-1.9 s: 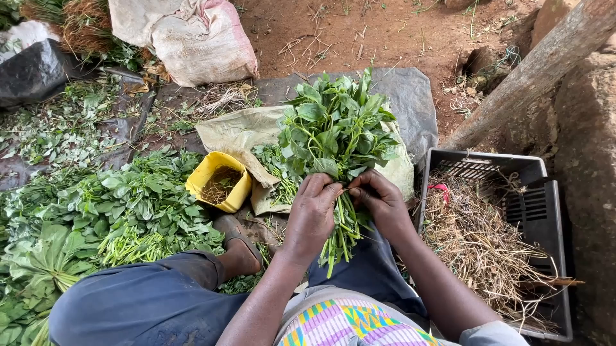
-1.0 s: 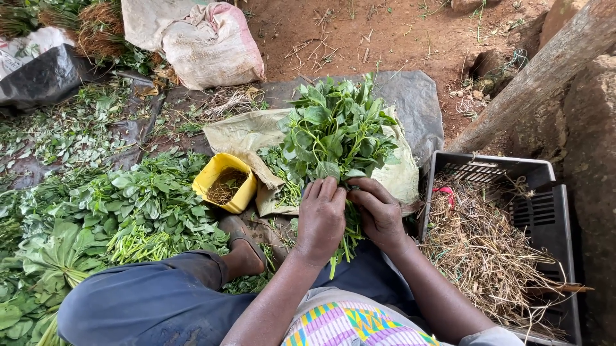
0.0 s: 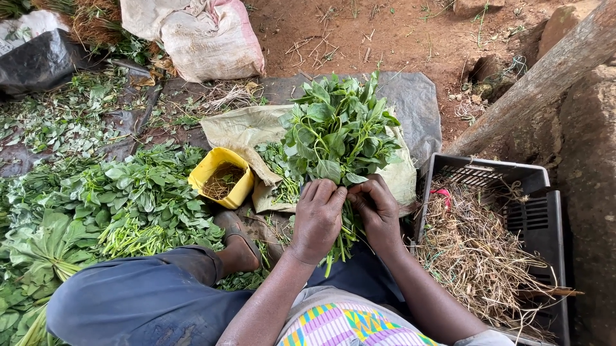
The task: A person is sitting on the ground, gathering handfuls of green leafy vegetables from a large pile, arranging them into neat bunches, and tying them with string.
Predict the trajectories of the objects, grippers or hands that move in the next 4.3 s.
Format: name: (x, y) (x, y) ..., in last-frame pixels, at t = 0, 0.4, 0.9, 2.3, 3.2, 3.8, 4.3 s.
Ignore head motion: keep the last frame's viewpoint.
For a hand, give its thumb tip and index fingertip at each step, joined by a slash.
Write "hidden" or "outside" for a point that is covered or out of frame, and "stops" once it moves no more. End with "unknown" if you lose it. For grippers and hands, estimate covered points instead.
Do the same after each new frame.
bunch of leafy greens: (340, 149) (340, 149) (337, 150) (332, 152) (329, 153) stops
left hand: (339, 194)/(344, 195) (339, 194)/(341, 197) (337, 192)/(337, 199) (335, 196)/(333, 200) (334, 197)/(333, 205) stops
right hand: (350, 192)/(351, 192) (351, 191)/(355, 187) (348, 192)/(350, 188) (342, 196)/(340, 196) (337, 195)/(337, 194) (335, 193)/(336, 190) (334, 194)/(334, 189)

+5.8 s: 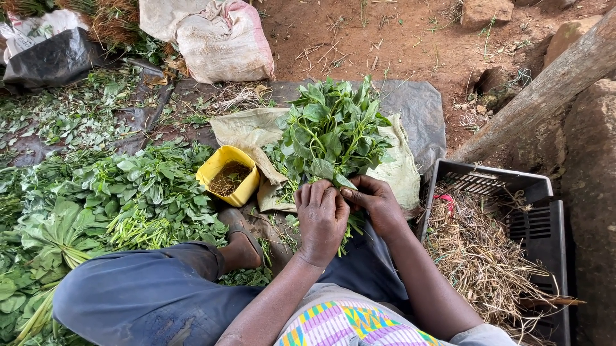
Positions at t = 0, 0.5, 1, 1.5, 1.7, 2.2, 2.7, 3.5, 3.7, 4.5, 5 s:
left hand: (337, 193)/(338, 200) (334, 195)/(334, 201) (332, 199)/(332, 203) (332, 192)/(334, 185) (333, 189)/(334, 189) (325, 190)/(336, 190) (347, 184)/(347, 190) (346, 184)/(344, 191) (344, 181)/(343, 187) (339, 192)/(337, 171) (343, 193)/(344, 185)
right hand: (341, 191)/(343, 188) (339, 191)/(340, 188) (340, 191)/(341, 188) (341, 191)/(339, 188) (341, 192)/(339, 189) (345, 190)/(343, 191) (355, 190)/(352, 183) (358, 189)/(360, 183) (354, 192)/(355, 185) (348, 206)/(338, 204) (346, 199)/(344, 199)

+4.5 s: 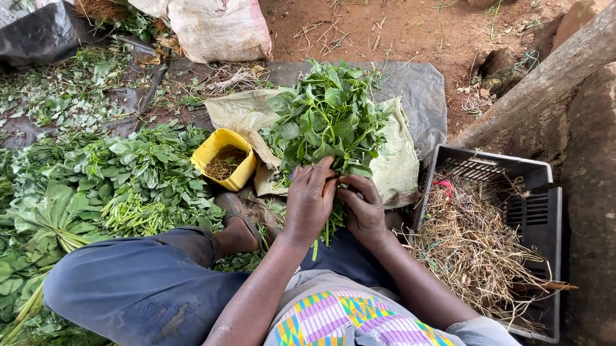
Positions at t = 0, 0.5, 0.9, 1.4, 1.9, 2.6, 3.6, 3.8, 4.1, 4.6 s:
left hand: (336, 178)/(333, 157) (339, 180)/(341, 172) (336, 181)/(343, 168) (329, 189)/(345, 169) (333, 187)/(346, 169) (331, 184)/(338, 169) (333, 190)/(339, 189) stops
right hand: (344, 193)/(334, 191) (342, 186)/(341, 186) (344, 186)/(340, 186) (345, 188)/(341, 187) (345, 182)/(345, 179) (342, 181)/(337, 179) (340, 183)/(338, 182) stops

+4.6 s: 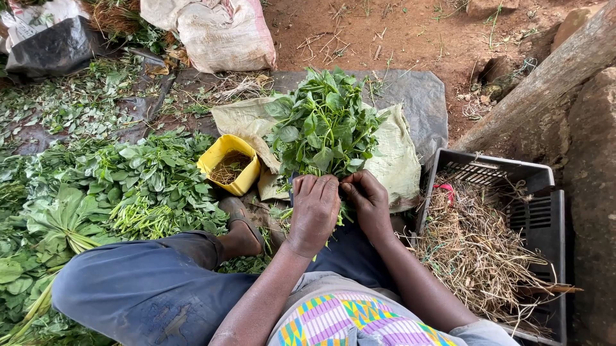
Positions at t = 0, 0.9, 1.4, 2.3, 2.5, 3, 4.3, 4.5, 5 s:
bunch of leafy greens: (323, 139) (323, 141) (322, 141) (321, 140) (322, 140) (321, 140) (323, 155) stops
left hand: (334, 186)/(338, 185) (331, 185)/(334, 187) (326, 188)/(327, 190) (311, 179)/(318, 168) (312, 189)/(324, 174) (319, 191)/(321, 177) (267, 177)/(286, 183) (305, 181)/(313, 186) (323, 180)/(325, 182)
right hand: (345, 183)/(343, 183) (340, 185)/(340, 185) (342, 181)/(342, 182) (343, 182)/(344, 184) (338, 183)/(340, 183) (332, 183)/(334, 182) (357, 183)/(359, 184) (359, 186)/(359, 189) (354, 195)/(352, 195)

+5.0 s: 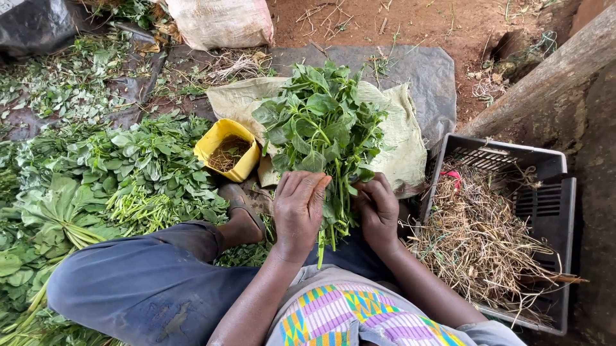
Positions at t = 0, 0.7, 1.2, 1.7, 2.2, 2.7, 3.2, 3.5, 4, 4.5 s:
left hand: (326, 177)/(328, 179) (346, 181)/(342, 180) (337, 177)/(329, 188) (330, 179)/(326, 190) (327, 183)/(330, 186) (325, 187)/(327, 192) (322, 187)/(321, 193) (323, 188)/(321, 196) stops
right hand: (358, 189)/(356, 189) (345, 178)/(344, 177) (342, 189)/(338, 187) (333, 193)/(326, 194) (338, 189)/(330, 187) (337, 184)/(332, 183) (336, 189)/(326, 184) (337, 188)/(326, 187) stops

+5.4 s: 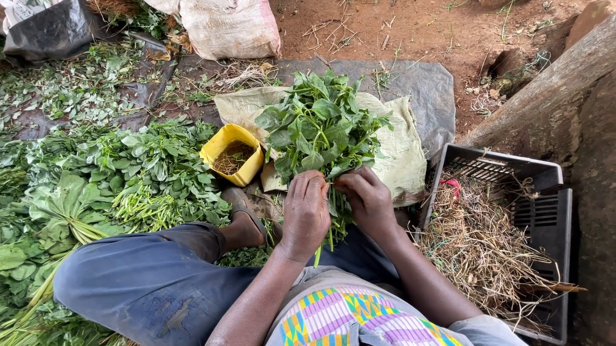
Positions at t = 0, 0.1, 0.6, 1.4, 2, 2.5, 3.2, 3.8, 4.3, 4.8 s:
bunch of leafy greens: (321, 146) (320, 145) (319, 146) (317, 147) (317, 147) (318, 146) (345, 129) (333, 127) stops
left hand: (327, 182)/(325, 188) (319, 180)/(323, 184) (313, 191)/(324, 185) (298, 177)/(300, 181) (315, 185)/(322, 181) (318, 166)/(325, 167) (328, 148)/(335, 150) (319, 151)/(329, 151) (318, 155)/(324, 153) (317, 157)/(346, 124)
right hand: (340, 182)/(337, 181) (340, 174)/(339, 174) (339, 177)/(340, 178) (339, 176)/(345, 178) (343, 178)/(347, 180) (341, 177)/(342, 179) (359, 152)/(358, 152) (345, 151)/(344, 147) (376, 135)/(381, 128) (340, 153)/(344, 151)

